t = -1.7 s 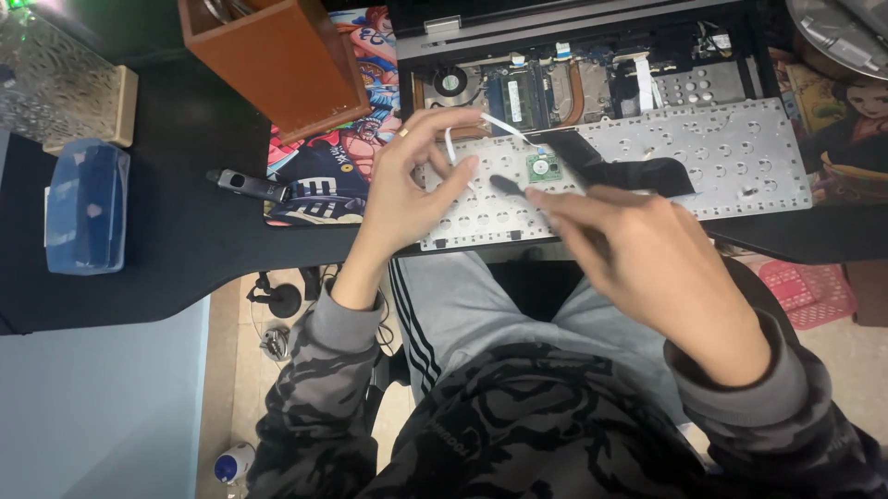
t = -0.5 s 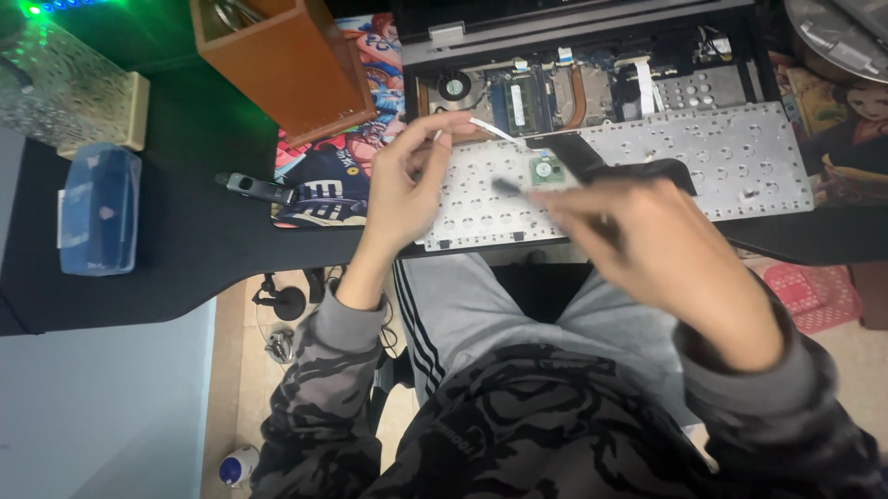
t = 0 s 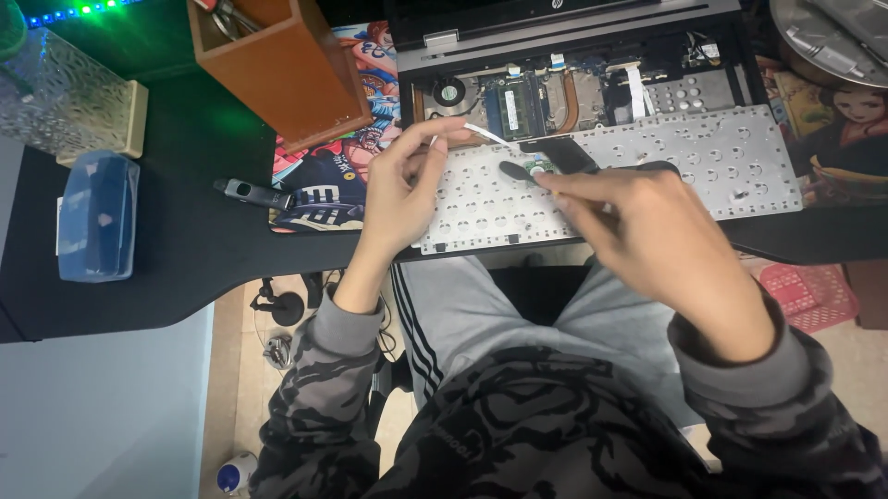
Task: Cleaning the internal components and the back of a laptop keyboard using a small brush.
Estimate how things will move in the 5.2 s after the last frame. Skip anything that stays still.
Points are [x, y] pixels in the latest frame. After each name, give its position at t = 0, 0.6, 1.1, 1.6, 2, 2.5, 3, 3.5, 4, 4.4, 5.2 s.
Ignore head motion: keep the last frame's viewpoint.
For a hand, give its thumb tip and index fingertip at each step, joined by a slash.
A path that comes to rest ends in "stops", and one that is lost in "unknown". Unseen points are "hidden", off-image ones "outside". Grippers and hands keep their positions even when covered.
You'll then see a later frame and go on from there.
small black brush: [524, 175] [507, 164] [502, 218] [519, 209] [510, 158] [492, 160] [494, 198] [487, 167] [481, 162] [475, 207] [503, 209]
left hand: [443, 140]/[465, 126] [442, 143]/[462, 131] [441, 142]/[460, 128] [440, 138]/[443, 120] [436, 138]/[444, 123] [432, 136]/[447, 120] [437, 138]/[450, 122] [429, 132]/[442, 116] stops
right hand: [558, 206]/[538, 184] [535, 191]/[521, 168] [550, 240]/[511, 216] [568, 233]/[531, 215] [539, 186]/[523, 158] [524, 189]/[506, 165] [540, 221]/[503, 201] [518, 195]/[501, 173] [518, 190]/[489, 166] [519, 233]/[483, 212] [551, 235]/[515, 214]

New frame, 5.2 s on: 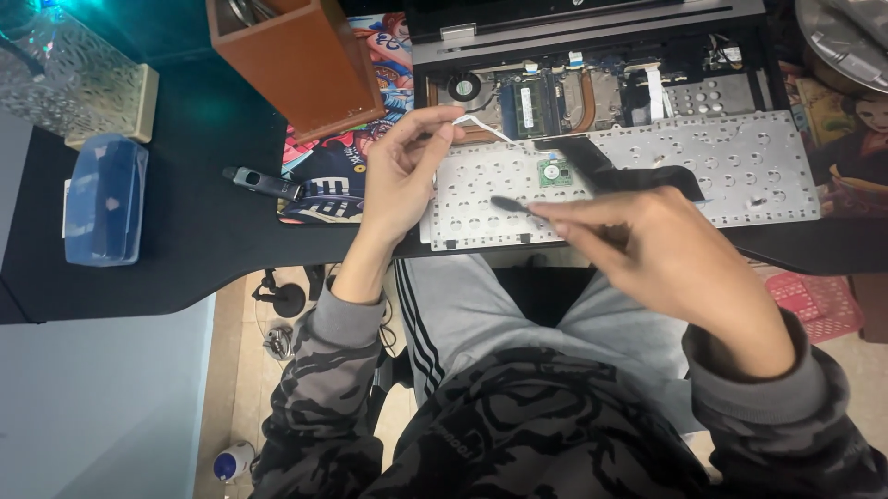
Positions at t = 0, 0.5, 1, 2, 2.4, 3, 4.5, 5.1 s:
small black brush: [519, 208] [525, 215] [516, 223] [493, 173] [488, 161] [462, 168] [486, 229] [513, 234]
left hand: [450, 130]/[461, 113] [450, 130]/[463, 111] [451, 131]/[462, 112] [448, 131]/[458, 111] [448, 130]/[452, 109] [446, 121]/[442, 97] [463, 132]/[465, 113] [462, 132]/[466, 123]
right hand: [567, 236]/[531, 213] [573, 243]/[539, 218] [561, 253]/[528, 222] [525, 203]/[504, 179] [514, 188]/[493, 161] [490, 190]/[465, 168] [527, 257]/[498, 230] [550, 280]/[528, 240]

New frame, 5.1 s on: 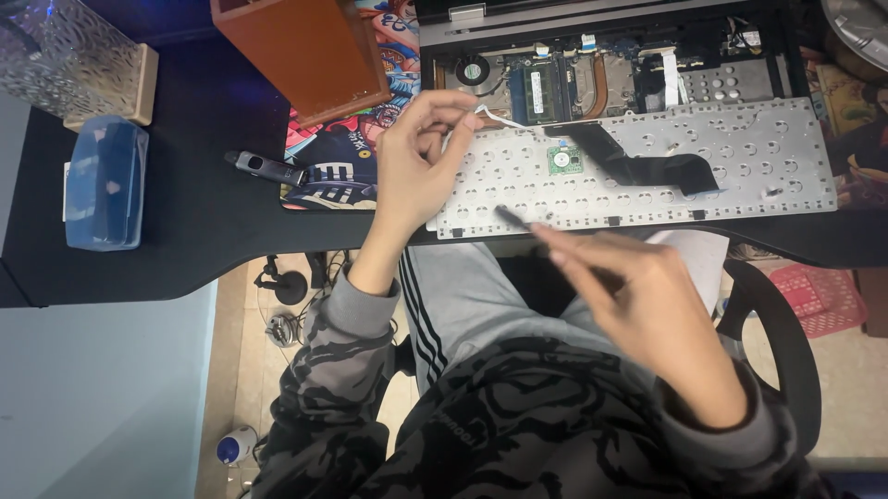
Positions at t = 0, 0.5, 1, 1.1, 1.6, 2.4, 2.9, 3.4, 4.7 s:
small black brush: [520, 223] [528, 226] [505, 226] [489, 231] [459, 234] [523, 189] [518, 136] [487, 158] [528, 139]
white ribbon cable: [487, 112] [488, 112] [488, 111] [488, 113] [487, 112] [487, 112] [489, 101] [481, 103] [486, 92]
left hand: [470, 118]/[474, 108] [472, 118]/[474, 109] [472, 118]/[474, 108] [473, 118]/[475, 109] [470, 119]/[474, 109] [468, 119]/[473, 111] [469, 119]/[474, 108] [453, 109]/[462, 95] [463, 112]/[461, 104]
right hand: [557, 270]/[536, 229] [563, 275]/[550, 234] [537, 272]/[523, 229] [525, 276]/[508, 235] [502, 278]/[473, 237] [564, 222]/[536, 193] [541, 173]/[531, 147] [516, 187]/[495, 163] [556, 174]/[545, 147]

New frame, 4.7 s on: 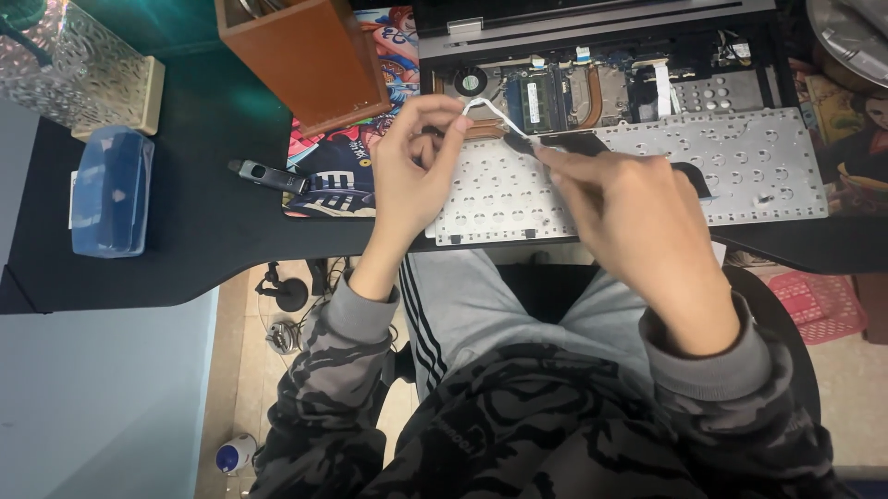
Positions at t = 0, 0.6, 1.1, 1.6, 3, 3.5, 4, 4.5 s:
small black brush: [526, 147] [520, 169] [534, 185] [536, 157] [474, 151] [456, 215] [504, 159] [513, 157]
left hand: [462, 121]/[460, 113] [460, 119]/[460, 113] [463, 121]/[463, 115] [461, 120]/[461, 114] [447, 113]/[440, 101] [457, 118]/[454, 103] stops
right hand: [553, 180]/[542, 154] [547, 196]/[523, 173] [572, 214]/[547, 191] [564, 192]/[550, 166] [504, 175]/[484, 153] [496, 235]/[464, 214] [527, 187]/[510, 163] [543, 179]/[522, 154]

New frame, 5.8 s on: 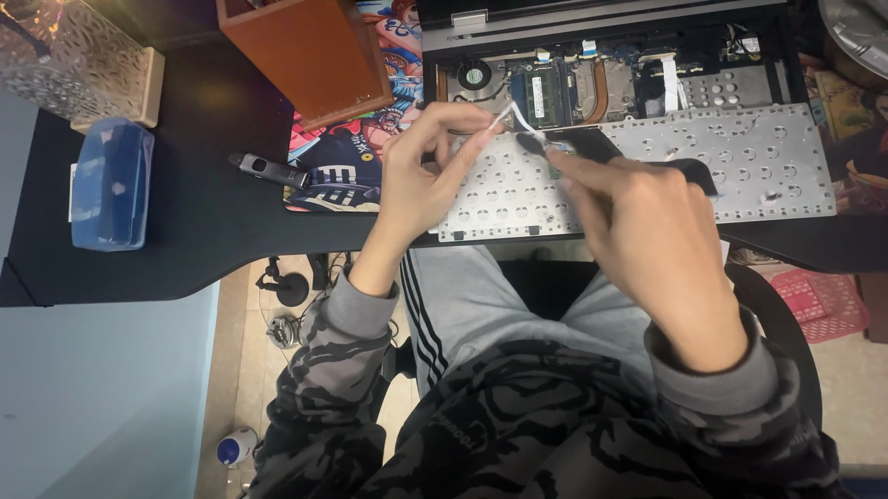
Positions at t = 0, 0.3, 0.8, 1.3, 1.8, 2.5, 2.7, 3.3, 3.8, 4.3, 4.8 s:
small black brush: [538, 148] [536, 174] [552, 185] [570, 196] [598, 204] [552, 190] [537, 166] [503, 149] [479, 146] [472, 167] [511, 166]
white ribbon cable: [512, 105] [504, 103] [504, 104] [505, 105] [505, 106] [503, 106] [506, 103] [508, 102] [494, 105] [492, 107] [495, 94]
left hand: [488, 133]/[486, 115] [482, 130]/[487, 120] [485, 129]/[487, 119] [485, 129]/[487, 122] [482, 129]/[487, 121] [485, 129]/[487, 121] [481, 128]/[488, 121] [474, 127]/[481, 115] [454, 113]/[447, 91] [452, 112]/[442, 88] [458, 109]/[447, 89]
right hand: [567, 186]/[554, 155] [571, 208]/[548, 174] [588, 223]/[565, 195] [610, 243]/[588, 210] [634, 250]/[618, 216] [590, 224]/[567, 193] [563, 203]/[549, 172] [525, 179]/[511, 154] [503, 168]/[485, 146] [507, 192]/[477, 167] [538, 194]/[521, 167]

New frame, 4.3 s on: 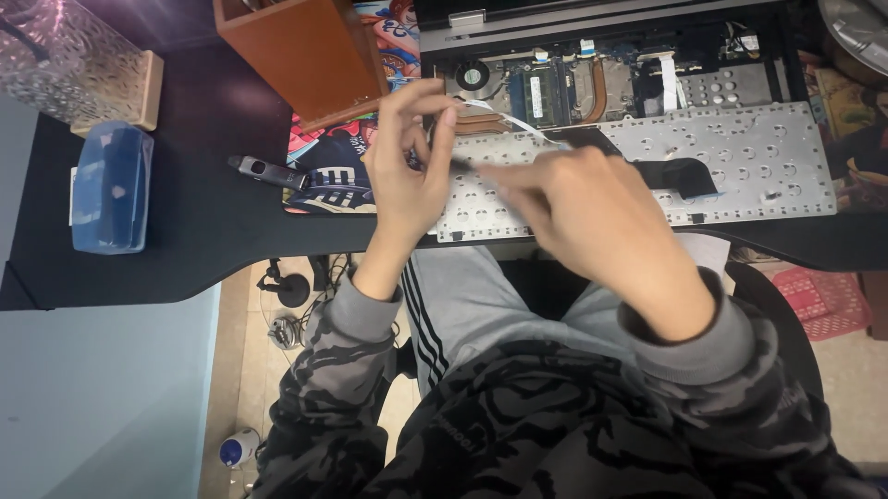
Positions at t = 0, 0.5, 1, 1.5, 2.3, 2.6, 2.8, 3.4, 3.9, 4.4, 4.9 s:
small black brush: [469, 168] [508, 166] [532, 138] [527, 141] [482, 218] [476, 226] [475, 233] [506, 209] [529, 223] [533, 218] [534, 190]
left hand: [449, 113]/[439, 89] [455, 110]/[444, 90] [463, 119]/[454, 97] stops
right hand: [504, 192]/[474, 168] [536, 195]/[518, 167] [553, 168]/[545, 143] [552, 175]/[541, 148] [522, 248]/[491, 218] [512, 255]/[486, 231] [517, 263]/[484, 235] [539, 246]/[519, 211] [559, 266]/[544, 225] [566, 263]/[549, 222] [572, 222]/[537, 181]

